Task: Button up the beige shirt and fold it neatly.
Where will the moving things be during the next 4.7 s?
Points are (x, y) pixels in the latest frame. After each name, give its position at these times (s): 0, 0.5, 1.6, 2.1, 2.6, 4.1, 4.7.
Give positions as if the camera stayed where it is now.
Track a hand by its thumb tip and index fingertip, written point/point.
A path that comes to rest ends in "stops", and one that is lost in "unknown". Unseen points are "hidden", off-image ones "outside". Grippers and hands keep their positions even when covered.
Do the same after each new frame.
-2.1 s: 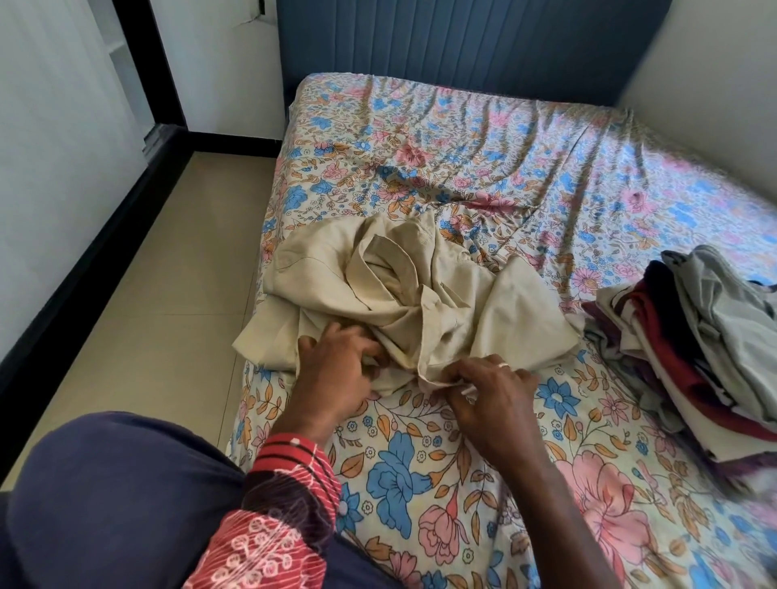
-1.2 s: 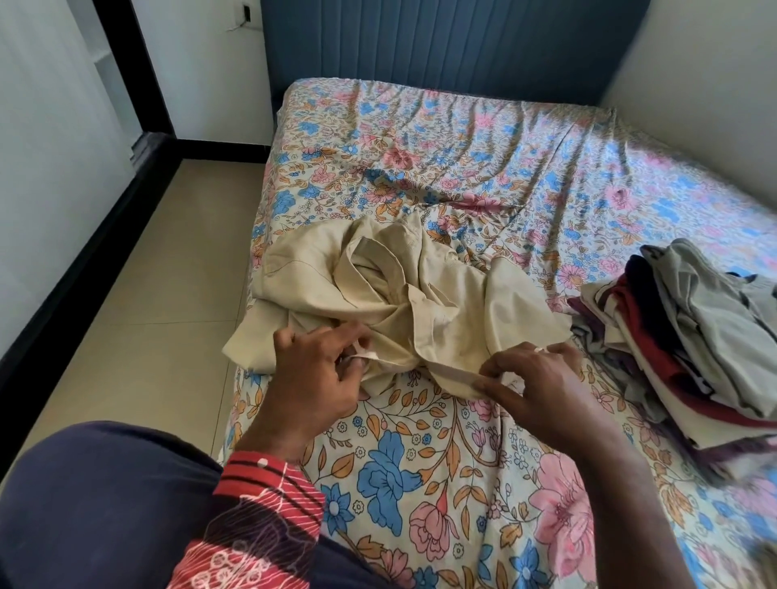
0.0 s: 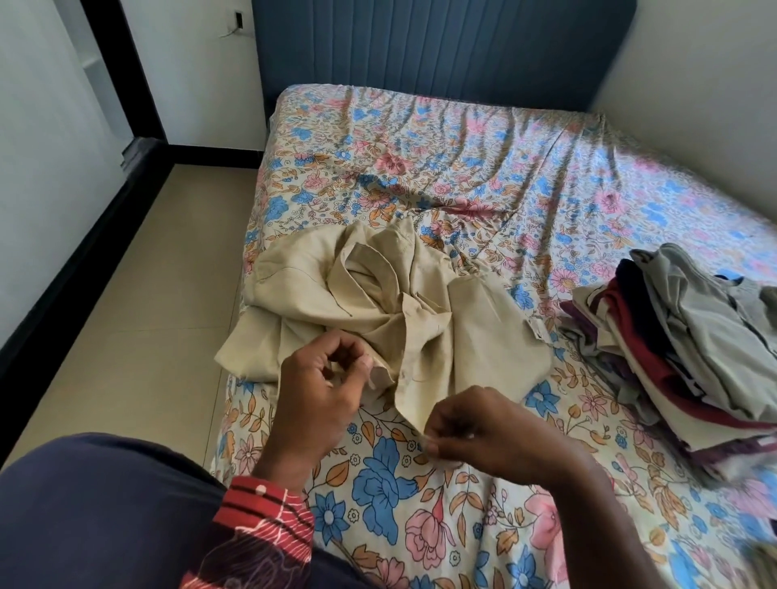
beige shirt: (386, 313) (383, 311) (370, 309) stops
left hand: (369, 356)/(370, 364) (372, 356)/(374, 361) (384, 355)/(385, 346) (383, 356)/(384, 349) (391, 362)/(398, 352) (377, 358)/(386, 379) (385, 365)/(379, 354)
right hand: (425, 443)/(434, 451) (428, 388)/(427, 401) (399, 351)/(389, 356) (406, 362)/(390, 356) (398, 366)/(394, 363) (389, 376)/(384, 365) (392, 372)/(392, 370)

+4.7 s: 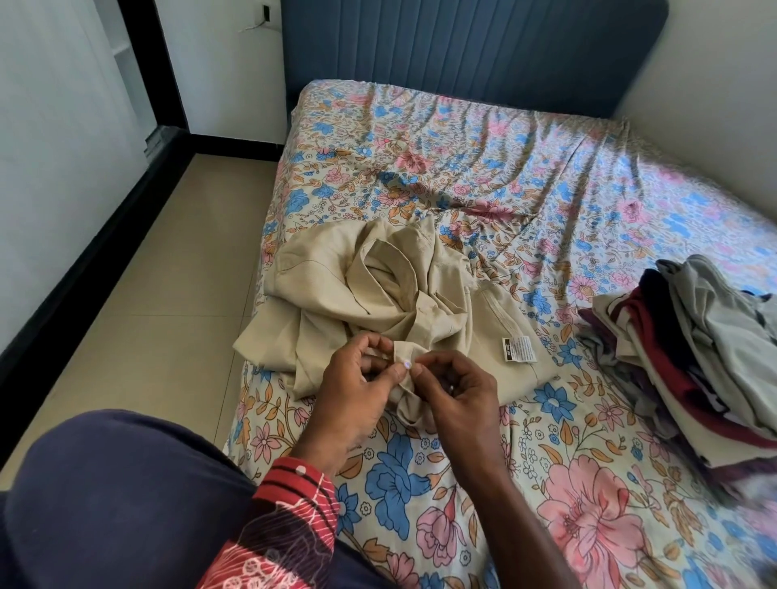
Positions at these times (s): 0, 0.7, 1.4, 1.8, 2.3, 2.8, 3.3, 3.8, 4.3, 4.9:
beige shirt: (395, 306) (399, 303) (451, 144) (426, 251) (414, 275) (398, 278) (396, 279) stops
left hand: (404, 362)/(398, 350) (366, 311)/(369, 327) outside (442, 353)/(432, 340) (431, 384)/(443, 380) (424, 369)/(431, 368) (431, 368)/(431, 373) (427, 368)/(432, 371) (432, 366)/(440, 381) (422, 374)/(429, 353)
right hand: (411, 368)/(412, 367) (487, 371)/(493, 377) outside (449, 345)/(454, 357) (437, 387)/(440, 393) (433, 376)/(434, 379) (439, 378)/(435, 381) (439, 380)/(433, 376) (431, 382)/(431, 380) (425, 383)/(436, 371)

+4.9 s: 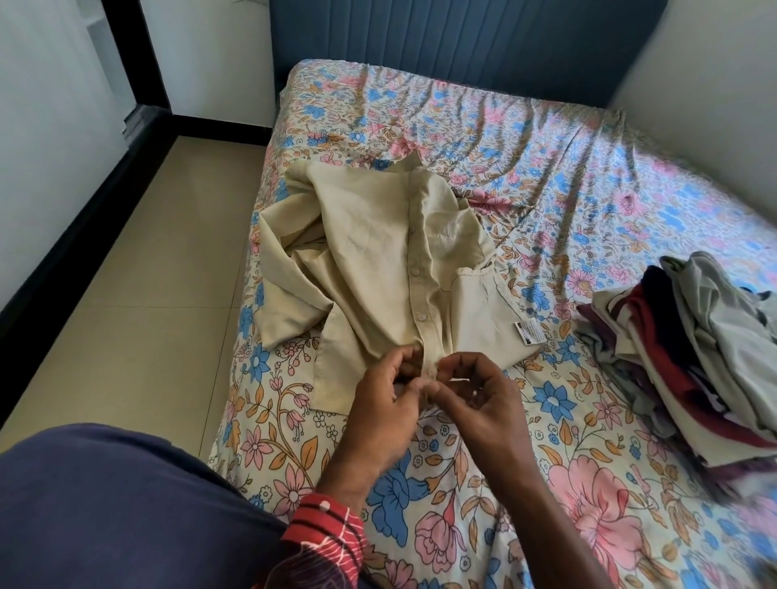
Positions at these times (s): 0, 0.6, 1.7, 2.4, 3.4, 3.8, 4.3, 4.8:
beige shirt: (391, 279) (393, 287) (417, 296) (415, 309) (411, 306) (410, 303) (405, 299) (402, 299)
left hand: (421, 376)/(429, 353) (388, 399)/(396, 392) (398, 420)/(395, 394) (461, 457)/(459, 436) (466, 445)/(468, 430) (455, 439)/(467, 423) (448, 421)/(456, 414) (405, 393)/(395, 376)
right hand: (426, 386)/(437, 374) (424, 412)/(416, 399) (512, 459)/(510, 454) (485, 451)/(491, 465) (486, 444)/(471, 438) (468, 445)/(470, 439) (457, 433)/(457, 428) (471, 433)/(474, 421)

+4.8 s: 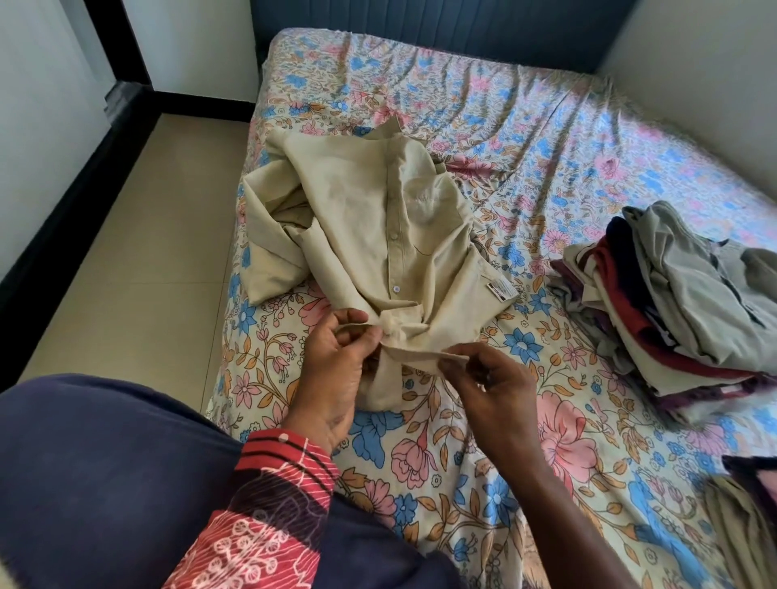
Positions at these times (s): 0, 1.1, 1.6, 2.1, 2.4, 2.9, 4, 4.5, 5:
beige shirt: (374, 245) (373, 259) (369, 289) (367, 302) (378, 288) (371, 193) outside outside outside
left hand: (378, 332)/(369, 316) (369, 214)/(354, 217) (310, 240)/(330, 238) (331, 248)/(307, 230) (356, 199)/(320, 188) outside outside unknown
right hand: (439, 366)/(442, 355) (379, 241)/(380, 244) (407, 193)/(406, 186) (355, 207)/(363, 206) (353, 173)/(358, 145) (374, 47)/(368, 33) unknown

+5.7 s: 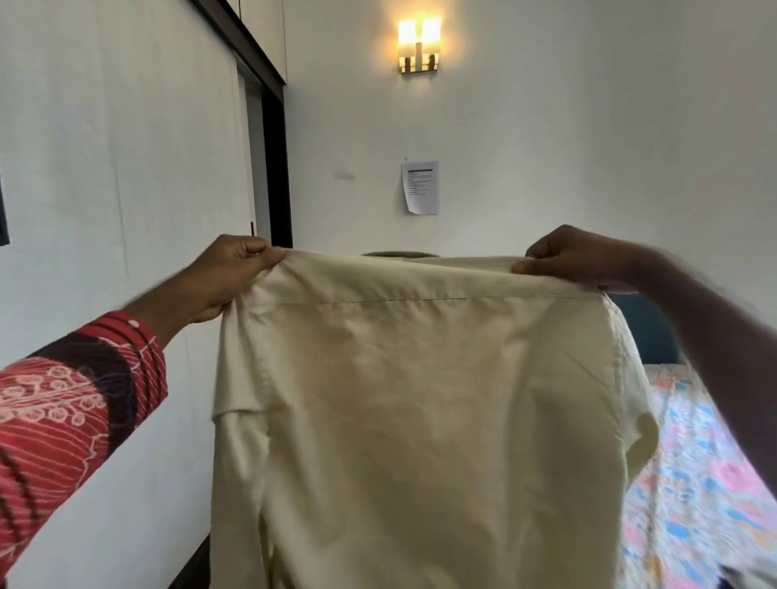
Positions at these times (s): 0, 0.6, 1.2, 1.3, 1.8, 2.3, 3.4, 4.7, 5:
beige shirt: (425, 419) (412, 426) (482, 417) (498, 412) (486, 563) outside outside outside outside
left hand: (285, 256)/(285, 273) (285, 293)/(274, 258) (294, 212)/(241, 113) (279, 152)/(232, 59) (353, 420)/(339, 365) (382, 471)/(381, 471) (389, 489)/(380, 483) outside outside
right hand: (515, 268)/(538, 292) (553, 292)/(546, 261) (668, 212)/outside (726, 152)/outside (599, 414)/(625, 378) (556, 460)/(562, 467) (571, 504)/(578, 495) outside outside

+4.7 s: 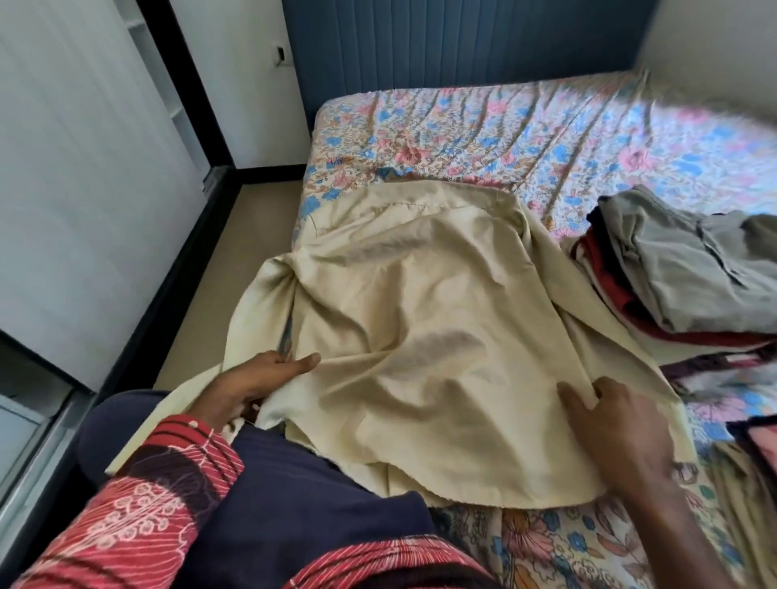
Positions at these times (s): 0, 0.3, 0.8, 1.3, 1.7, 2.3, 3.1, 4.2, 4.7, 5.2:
beige shirt: (431, 340) (432, 329) (432, 328) (428, 330) (408, 316) (405, 318) (402, 286) (391, 284) (384, 263) (339, 273)
left hand: (320, 356)/(299, 376) (321, 387)/(299, 373) (291, 387)/(267, 367) (381, 486)/(385, 480) (386, 489)/(390, 488) (381, 523)/(375, 524) (290, 231)/(291, 241) (286, 237)/(273, 244) (270, 296)/(292, 310) (233, 292)/(238, 283)
right hand: (562, 382)/(589, 398) (546, 395)/(572, 385) (580, 417)/(616, 385) (435, 513)/(426, 500) (427, 513)/(424, 473) (417, 508)/(438, 524) (257, 341)/(280, 322) (253, 340)/(276, 331) (288, 239)/(280, 240) (286, 214)/(284, 215)

